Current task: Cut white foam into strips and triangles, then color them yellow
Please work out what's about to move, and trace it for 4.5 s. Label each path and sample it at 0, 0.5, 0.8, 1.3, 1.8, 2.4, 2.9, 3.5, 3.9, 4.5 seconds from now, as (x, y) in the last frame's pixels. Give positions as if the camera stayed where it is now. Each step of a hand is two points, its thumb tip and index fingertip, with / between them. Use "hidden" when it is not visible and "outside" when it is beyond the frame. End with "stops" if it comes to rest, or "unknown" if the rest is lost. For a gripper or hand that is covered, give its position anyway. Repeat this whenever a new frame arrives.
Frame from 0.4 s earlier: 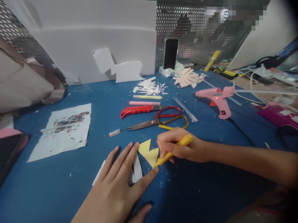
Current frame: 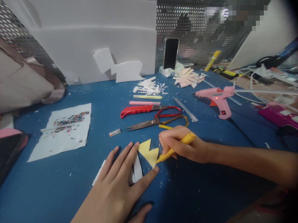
yellow marker pen: (174, 149) (174, 149) (174, 149) (173, 148) (174, 146) (169, 144) (168, 140) (171, 141) (176, 137) (177, 137)
left hand: (140, 191)/(160, 170) (139, 191)/(159, 171) (140, 192)/(160, 170) (140, 191)/(159, 170) (138, 191)/(159, 171) (139, 191)/(160, 170) (138, 192)/(160, 171) (140, 191)/(160, 170) (139, 190)/(160, 170) (137, 183)/(141, 150)
right hand: (162, 142)/(169, 157) (162, 141)/(168, 157) (162, 143)/(169, 157) (162, 141)/(168, 157) (162, 139)/(167, 155) (159, 139)/(164, 151) (159, 136)/(163, 149) (161, 133)/(165, 150) (169, 123)/(167, 141) (167, 127)/(166, 138)

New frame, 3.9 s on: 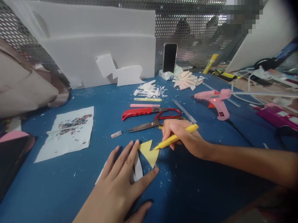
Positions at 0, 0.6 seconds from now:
left hand: (140, 189)/(160, 170) (138, 182)/(142, 150)

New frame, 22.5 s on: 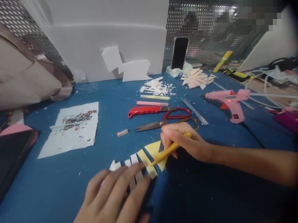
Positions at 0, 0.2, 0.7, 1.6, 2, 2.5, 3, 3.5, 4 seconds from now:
yellow marker pen: (170, 149) (172, 152) (173, 156) (174, 161) (173, 160) (175, 160) (174, 162) (171, 155) (170, 152)
left hand: (138, 194)/(149, 176) (147, 183)/(140, 151) (148, 174)/(143, 147) (152, 180)/(145, 150) (152, 182)/(144, 151) stops
right hand: (165, 132)/(169, 152) (166, 134)/(171, 154) (166, 143)/(172, 159) (166, 145)/(173, 165) (166, 146)/(173, 165) (166, 146)/(174, 165) (166, 147)/(174, 167) (166, 142)/(173, 161) (164, 140)/(170, 158)

